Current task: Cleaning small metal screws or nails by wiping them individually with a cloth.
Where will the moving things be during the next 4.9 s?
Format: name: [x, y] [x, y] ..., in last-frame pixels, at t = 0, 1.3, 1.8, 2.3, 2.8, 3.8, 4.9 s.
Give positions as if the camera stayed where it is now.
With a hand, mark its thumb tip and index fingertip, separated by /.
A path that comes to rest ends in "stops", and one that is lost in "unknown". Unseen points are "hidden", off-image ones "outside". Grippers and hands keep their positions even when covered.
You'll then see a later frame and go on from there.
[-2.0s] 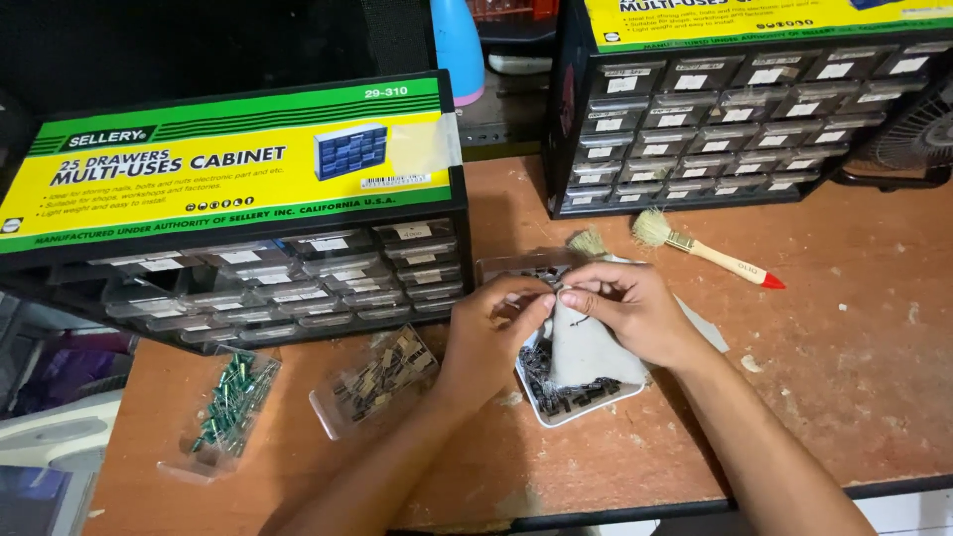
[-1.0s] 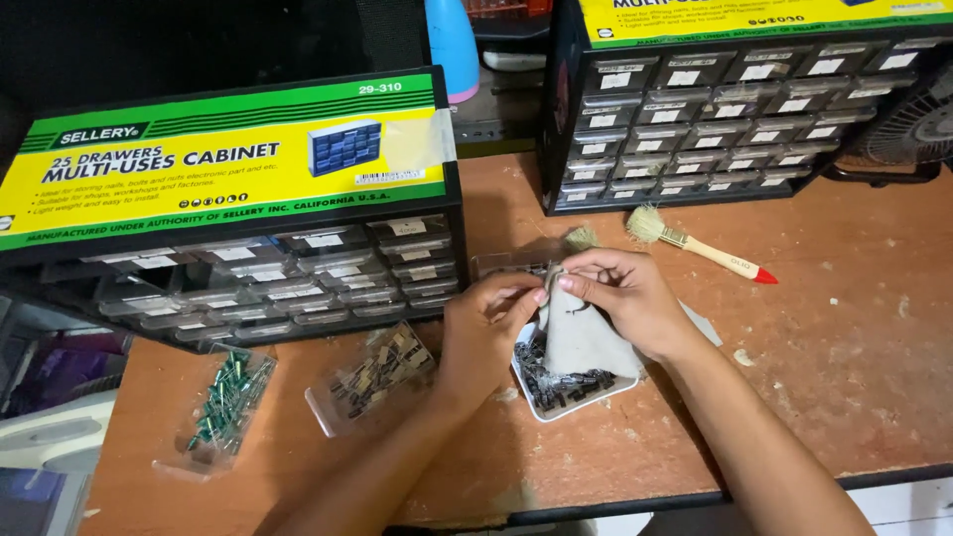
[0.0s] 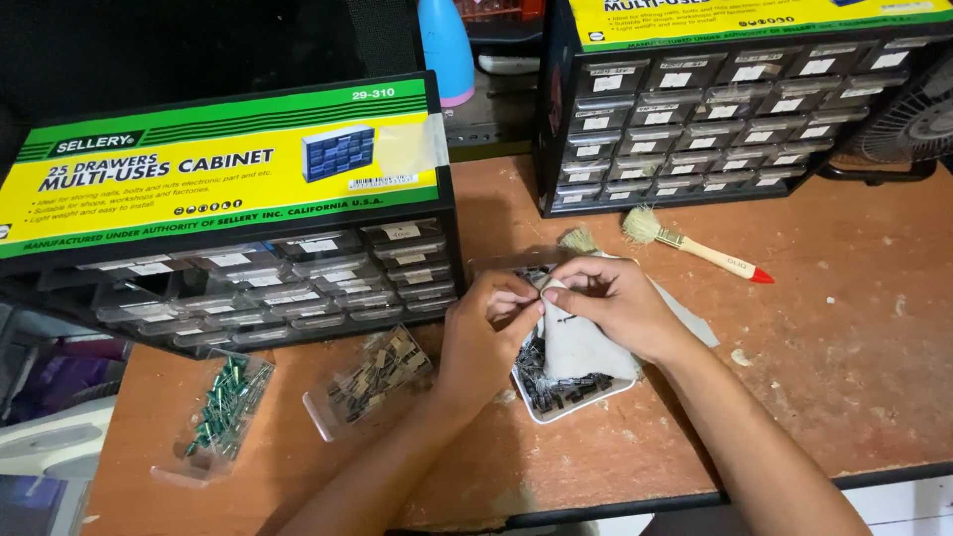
light grey wiping cloth: [587, 341] [594, 315] [587, 338] [588, 336] [584, 316] [592, 341] [609, 299]
left hand: [544, 308]/[528, 296] [525, 297]/[521, 296] [535, 296]/[529, 290] [535, 303]/[537, 290] [543, 292]/[540, 276] [552, 313]/[538, 303] [538, 327]/[555, 308]
right hand: [551, 302]/[545, 290] [580, 266]/[581, 256] [540, 300]/[538, 294] [552, 303]/[555, 305] [567, 272]/[564, 264] [560, 306]/[553, 303] [614, 235]/[617, 230]

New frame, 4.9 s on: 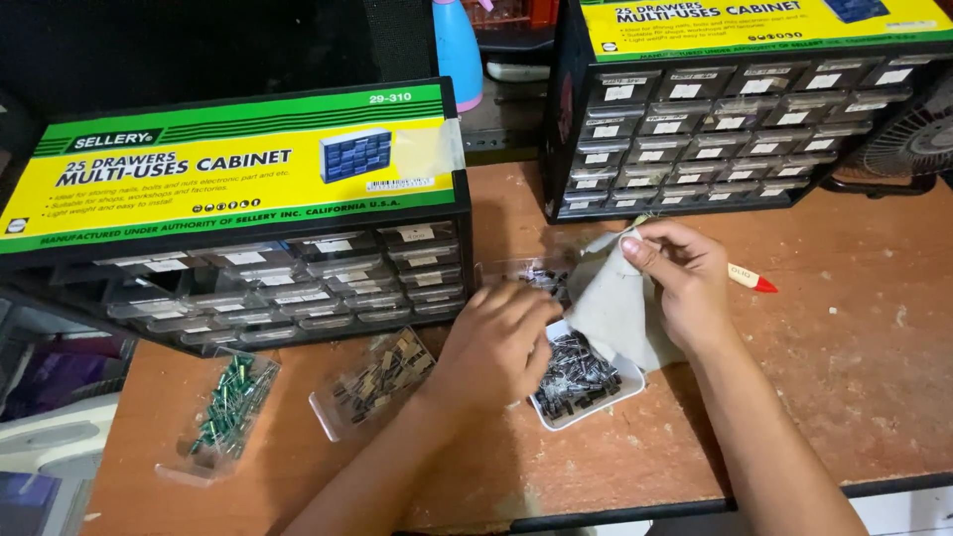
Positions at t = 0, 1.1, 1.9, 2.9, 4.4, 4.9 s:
light grey wiping cloth: [615, 304] [622, 310] [601, 334] [598, 347] [601, 340] [600, 340]
left hand: [545, 330]/[561, 312] [557, 341]/[541, 353] [538, 307]/[543, 307] [560, 308]/[554, 293] [528, 292]/[538, 309] [551, 299]/[558, 303]
right hand: [621, 240]/[624, 235] [622, 245]/[621, 240] [581, 286]/[574, 272] [564, 312]/[552, 293] [577, 297]/[564, 286] [576, 291]/[565, 279]

